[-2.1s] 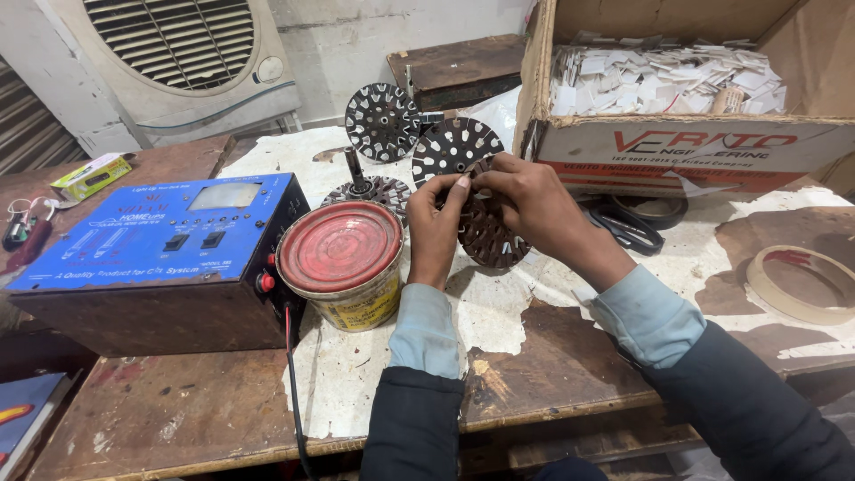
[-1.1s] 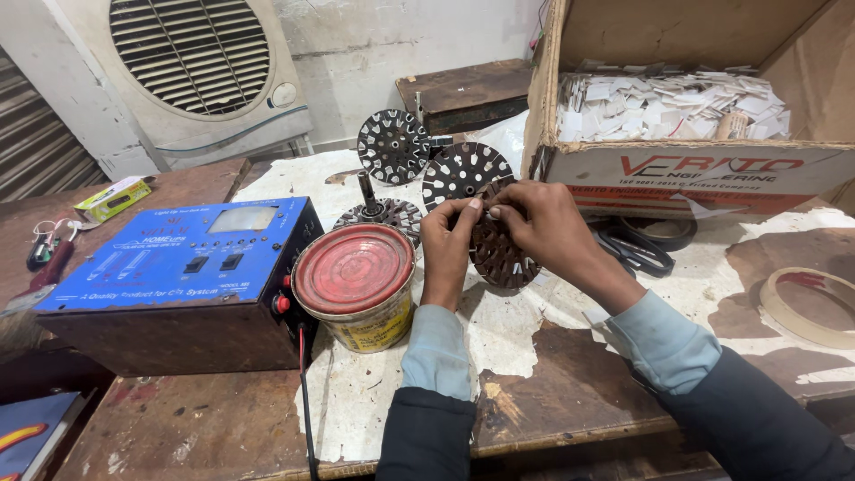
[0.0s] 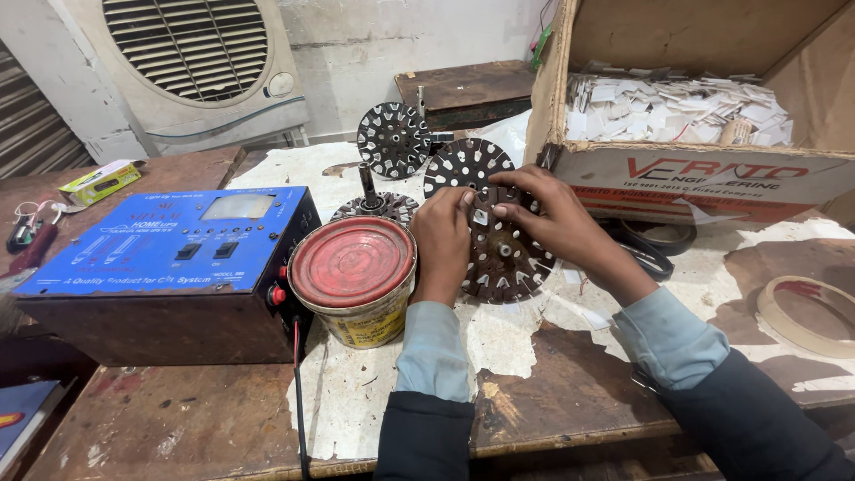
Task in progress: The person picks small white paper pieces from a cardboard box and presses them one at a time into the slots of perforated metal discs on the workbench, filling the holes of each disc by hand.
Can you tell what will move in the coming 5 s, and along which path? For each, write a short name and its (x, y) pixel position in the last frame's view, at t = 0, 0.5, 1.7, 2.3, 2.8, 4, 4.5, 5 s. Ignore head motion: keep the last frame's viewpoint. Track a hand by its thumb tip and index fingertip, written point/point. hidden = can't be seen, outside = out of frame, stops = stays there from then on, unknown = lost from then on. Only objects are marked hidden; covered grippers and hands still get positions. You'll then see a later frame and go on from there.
brown slotted metal disc with shaft: (505, 247) (514, 248) (513, 253) (486, 245) (483, 243) (500, 242) stops
small white paper piece: (480, 216) (498, 216) (497, 212) hidden hidden hidden hidden hidden
small white paper piece: hidden hidden hidden hidden (536, 234) (503, 185) (501, 198) (495, 196)
left hand: (468, 192)/(470, 194) (502, 223)/(497, 198) (499, 217)/(492, 210) (466, 198)/(458, 194) (456, 187)/(450, 190) (498, 196)/(483, 173) (484, 196)/(489, 197) (476, 196)/(483, 194)
right hand: (495, 211)/(492, 184) (511, 211)/(508, 196) (511, 206)/(498, 192) (550, 275)/(551, 255) (552, 248)/(565, 249) (519, 185)/(511, 174) (514, 194)/(505, 191) (502, 221)/(493, 182)

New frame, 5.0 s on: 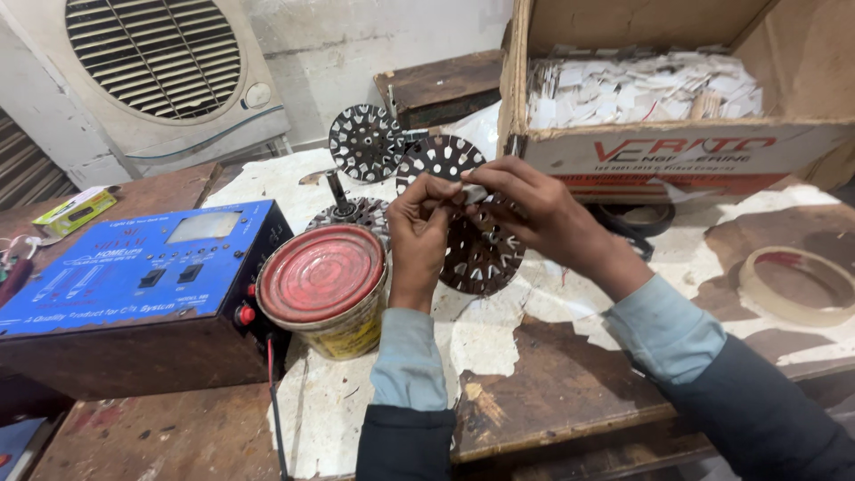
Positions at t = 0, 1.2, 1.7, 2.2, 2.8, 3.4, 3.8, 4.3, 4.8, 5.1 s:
left hand: (455, 195)/(461, 193) (463, 197)/(459, 202) (474, 196)/(471, 184) (466, 199)/(471, 191) (468, 192)/(471, 184) (463, 190)/(463, 185) (464, 196)/(461, 195) (431, 185)/(431, 185) (454, 189)/(457, 181) (459, 188)/(462, 179)
right hand: (482, 218)/(469, 180) (487, 195)/(483, 177) (494, 186)/(484, 176) (495, 189)/(499, 197) (493, 187)/(500, 189) (497, 208)/(474, 183) (498, 214)/(476, 196) (477, 210)/(470, 204) (484, 202)/(480, 191) (486, 200)/(483, 188)

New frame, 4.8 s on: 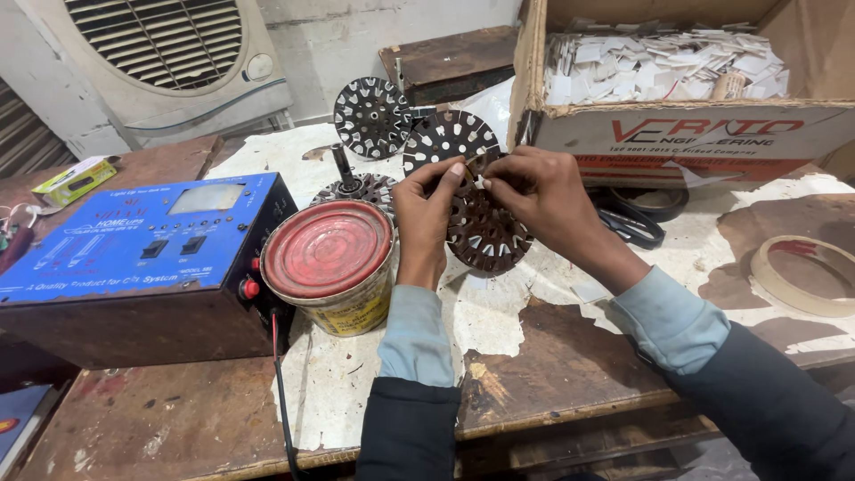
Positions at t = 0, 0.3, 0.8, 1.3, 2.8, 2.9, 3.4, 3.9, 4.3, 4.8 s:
brown slotted metal disc with shaft: (486, 216) (489, 214) (491, 215) (490, 213) (497, 210) (497, 209) (493, 210) (459, 202) (458, 203) (464, 211)
left hand: (461, 169)/(464, 160) (466, 168)/(469, 158) (473, 166)/(477, 156) (476, 168)/(479, 156) (493, 178)/(474, 170) (493, 177)/(473, 172) (478, 166)/(472, 166) (428, 160)/(427, 175) stops
right hand: (492, 183)/(487, 171) (493, 181)/(490, 168) (498, 177)/(497, 172) (494, 180)/(499, 176) (499, 172)/(496, 146) (495, 172)/(497, 147) (494, 167)/(500, 152) (474, 259)/(474, 250) (485, 289)/(468, 269) (496, 273)/(521, 266)

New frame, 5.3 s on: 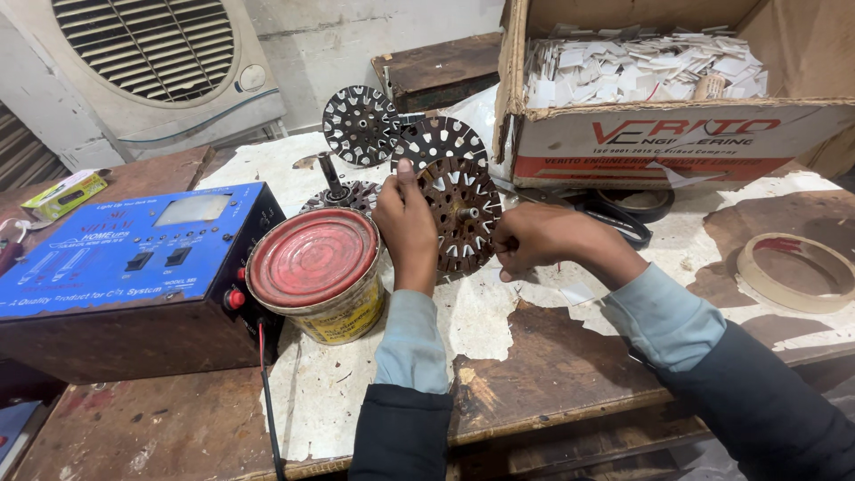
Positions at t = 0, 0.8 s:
left hand: (402, 159)/(418, 202) (417, 162)/(421, 179)
right hand: (507, 278)/(517, 267) (519, 254)/(527, 250)

